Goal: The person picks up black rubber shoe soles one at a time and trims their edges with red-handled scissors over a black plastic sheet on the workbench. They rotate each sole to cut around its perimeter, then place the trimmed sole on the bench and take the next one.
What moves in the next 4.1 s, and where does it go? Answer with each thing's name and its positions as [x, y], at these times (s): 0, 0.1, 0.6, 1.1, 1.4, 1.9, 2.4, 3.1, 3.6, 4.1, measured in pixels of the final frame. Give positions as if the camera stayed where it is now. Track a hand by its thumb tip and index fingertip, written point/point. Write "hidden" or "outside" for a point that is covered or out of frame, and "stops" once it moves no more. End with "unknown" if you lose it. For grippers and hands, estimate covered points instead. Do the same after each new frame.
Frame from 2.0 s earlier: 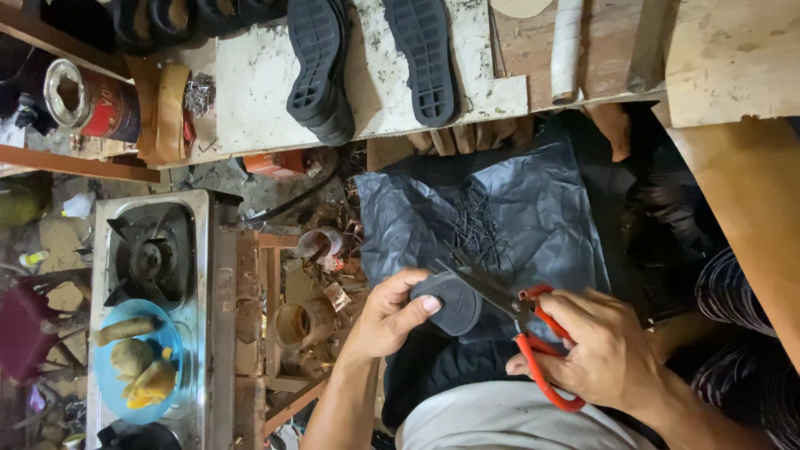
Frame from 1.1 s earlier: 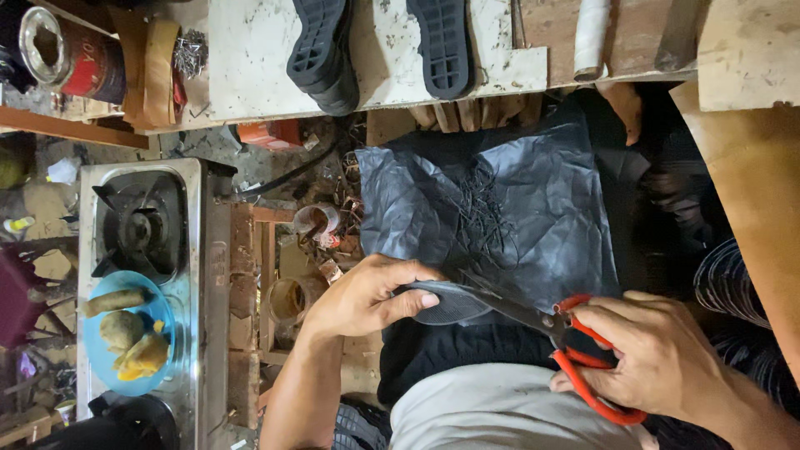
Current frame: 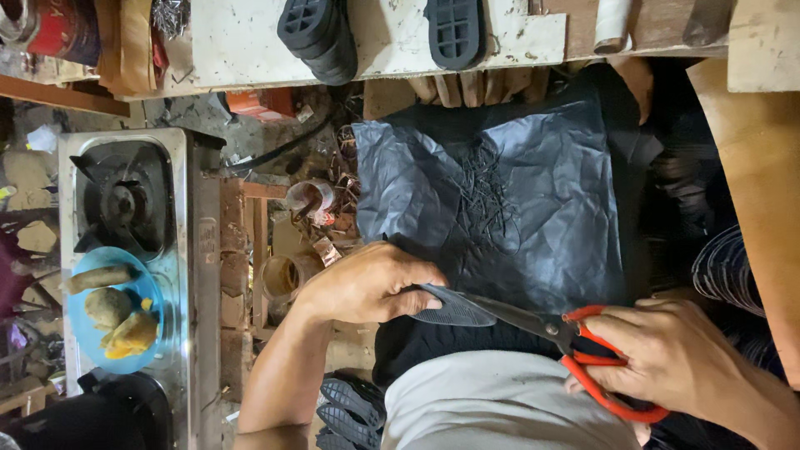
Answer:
red-handled scissors: [559, 331] [558, 330] [550, 326] [527, 256] [538, 249] [520, 295] [516, 304] [521, 311] [516, 309] [515, 305]
black rubber shoe sole: [445, 304] [445, 304] [444, 305] [483, 283] [457, 251] [407, 232] [403, 239] [411, 243] stops
left hand: [428, 305]/[443, 287] [431, 308]/[442, 292] [435, 312]/[439, 291] [463, 303]/[464, 270] [443, 282]/[461, 254] [415, 249]/[399, 213] [414, 254]/[399, 220] [428, 272]/[422, 238] [416, 263]/[417, 237] [420, 265]/[421, 239]
right hand: [574, 379]/[588, 345] [567, 380]/[584, 339] [567, 370]/[579, 340] [505, 294]/[514, 276] [509, 294]/[518, 273] [504, 339]/[528, 282] [510, 340]/[533, 313] [510, 357]/[521, 302] [505, 354]/[520, 301] [506, 344]/[521, 308]

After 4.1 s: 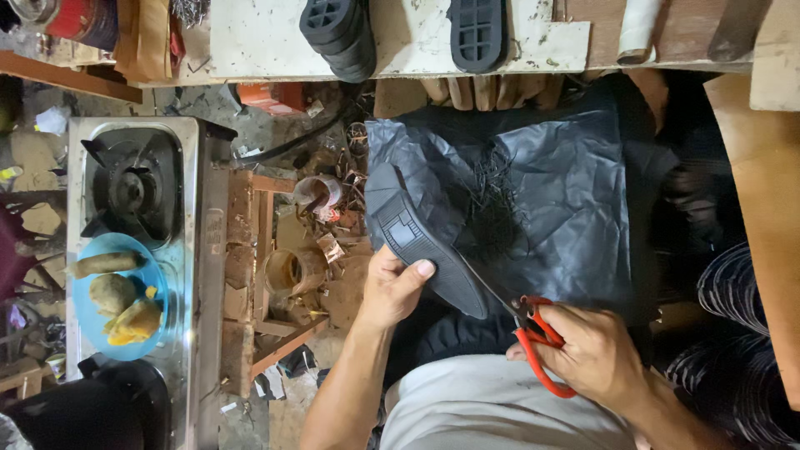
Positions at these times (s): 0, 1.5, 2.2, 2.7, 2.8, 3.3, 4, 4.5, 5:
red-handled scissors: [521, 312] [543, 315] [545, 316] [580, 299] [580, 288] [533, 261] [546, 279] [550, 293] [553, 294]
black rubber shoe sole: [421, 246] [450, 278] [457, 292] [434, 264] [408, 251] [446, 288] [430, 304] [420, 319] [414, 322]
left hand: [428, 268]/[430, 241] [443, 291]/[458, 245] [452, 310]/[474, 256] [431, 316]/[444, 217] [412, 285]/[432, 187] [420, 227]/[481, 245] [430, 245]/[473, 220] [441, 273]/[476, 267] [440, 277]/[464, 297]
right hand: [511, 351]/[528, 316] [528, 371]/[561, 323] [534, 367]/[557, 309] [567, 348]/[593, 306] [563, 334]/[595, 296] [526, 300]/[564, 265] [535, 318]/[571, 269] [555, 334]/[576, 278] [565, 335]/[584, 279]

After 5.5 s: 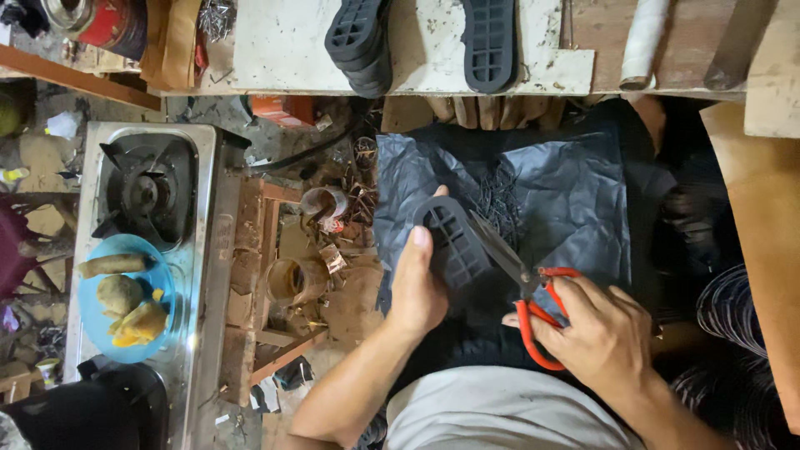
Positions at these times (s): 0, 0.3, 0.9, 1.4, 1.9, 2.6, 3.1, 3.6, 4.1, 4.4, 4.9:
red-handled scissors: [528, 281] [534, 276] [554, 275] [535, 281] [534, 276] [535, 276] [565, 285] [542, 311] [543, 319] [543, 318] [549, 322]
black rubber shoe sole: [459, 254] [479, 263] [456, 257] [314, 12] outside [360, 3] stops
black rubber shoe sole: [489, 35] [489, 35] [489, 35] [489, 35] [489, 35] outside [470, 197] [466, 210] [459, 215] [467, 222] [475, 239]
left hand: [419, 231]/[444, 194] [445, 241]/[470, 211] [436, 238]/[449, 191] [333, 42]/[247, 41] [370, 18]/outside [490, 29]/[451, 1] [466, 213]/[469, 192] [469, 245]/[468, 213] [456, 238]/[455, 211] [473, 245]/[469, 216] [483, 257]/[485, 229]
right hand: [513, 318]/[553, 289] [520, 313]/[560, 285] [542, 309]/[568, 288] [528, 311]/[556, 295] [527, 306]/[553, 277] [527, 305]/[554, 282] [549, 311]/[560, 298] [529, 344]/[548, 322] [535, 351]/[542, 336] [535, 350]/[539, 328] [537, 345]/[535, 329]

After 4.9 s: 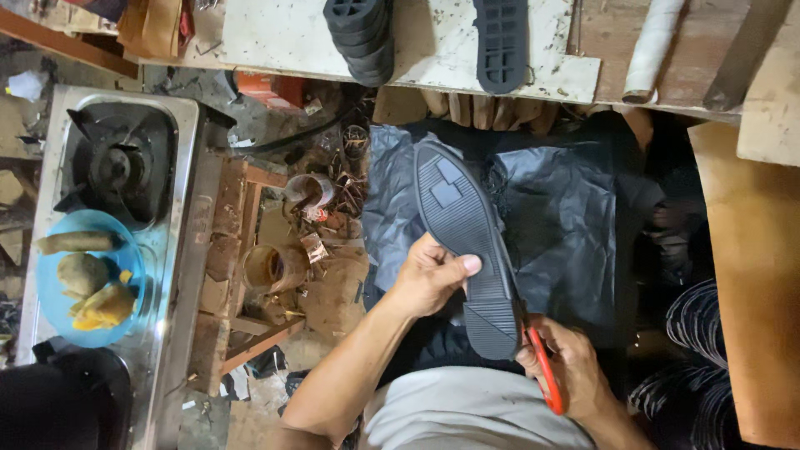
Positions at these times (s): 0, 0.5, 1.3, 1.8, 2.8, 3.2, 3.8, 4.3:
red-handled scissors: [530, 330] [537, 334] [519, 310] [509, 308] [521, 315] [524, 299] [522, 307] [528, 299]
black rubber shoe sole: [469, 247] [474, 264] [441, 238] [474, 264] [478, 275] [488, 274] [483, 274] [486, 283]
left hand: [472, 263]/[475, 235] [483, 275]/[489, 250] [439, 248]/[435, 210] [459, 279]/[463, 250] [449, 280]/[460, 247] [452, 270]/[454, 250] [449, 271]/[452, 252] [455, 279]/[462, 262]
right hand: [517, 353]/[515, 336] [530, 350]/[520, 330] [500, 337]/[525, 321] [490, 344]/[520, 299] [506, 352]/[533, 321] [498, 342]/[535, 296] [496, 345]/[536, 314] [498, 342]/[542, 300]

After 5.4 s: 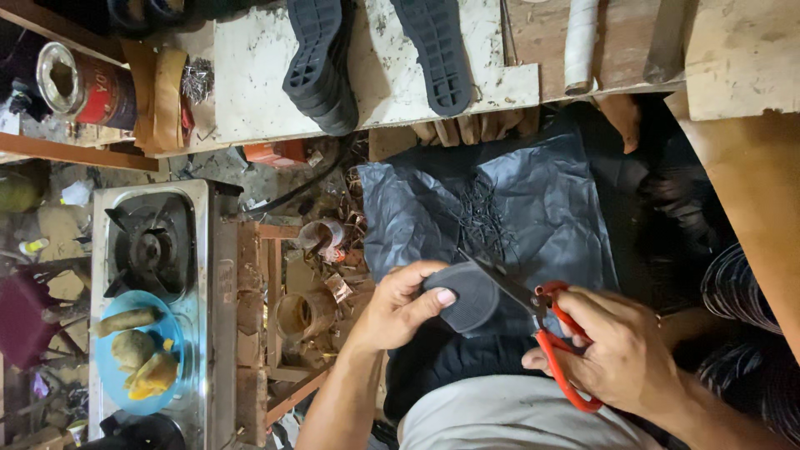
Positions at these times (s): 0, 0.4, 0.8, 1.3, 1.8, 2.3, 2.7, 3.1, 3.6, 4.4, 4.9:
red-handled scissors: [538, 307] [545, 318] [546, 314] [548, 314] [568, 338] [572, 343] [571, 333] [540, 256] [514, 309] stops
black rubber shoe sole: [462, 296] [456, 300] [466, 302] [459, 306] [452, 314] [456, 318] [454, 313] [462, 276] [399, 263] [405, 263] [411, 267]
left hand: [447, 296]/[455, 277] [444, 298]/[453, 279] [454, 301]/[461, 283] [444, 306]/[456, 286] [439, 314]/[452, 292] [442, 327]/[467, 269] [444, 325]/[468, 260] [473, 360]/[482, 332] [406, 275]/[396, 248] [408, 277]/[392, 244] [416, 281]/[401, 246]
right hand: [523, 358]/[554, 314] [534, 374]/[564, 324] [524, 366]/[564, 322] [538, 370]/[560, 307] [578, 382]/[587, 329] [594, 389]/[599, 339] [588, 377]/[593, 335] [518, 304]/[526, 287] [509, 350]/[527, 316] [512, 362]/[530, 316] [510, 364]/[527, 310]

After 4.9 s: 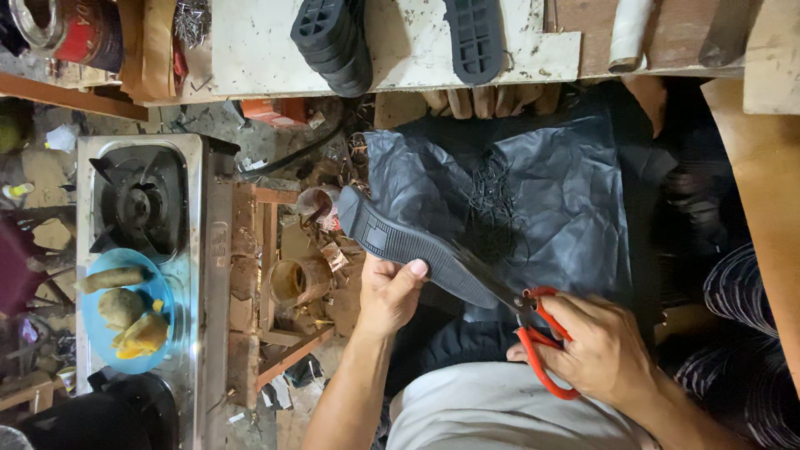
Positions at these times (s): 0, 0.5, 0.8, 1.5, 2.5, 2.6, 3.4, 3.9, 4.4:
red-handled scissors: [522, 307] [523, 310] [526, 318] [521, 313] [515, 315] [516, 315] [520, 313] [515, 284] [546, 314]
black rubber shoe sole: [416, 249] [418, 251] [415, 254] [420, 253] [426, 259] [425, 260] [448, 254] [458, 263] [450, 282]
left hand: [421, 264]/[407, 226] [428, 274]/[417, 233] [412, 271]/[418, 239] [437, 271]/[424, 235] [442, 280]/[433, 242] [443, 281]/[435, 243] [410, 244]/[433, 223] [443, 268]/[448, 225] [440, 295]/[453, 245]
right hand: [511, 356]/[535, 303] [514, 357]/[536, 308] [522, 362]/[536, 315] [511, 351]/[530, 310] [508, 355]/[527, 319] [508, 350]/[526, 321] [508, 331]/[534, 325] [495, 335]/[527, 280] [539, 372]/[563, 314]

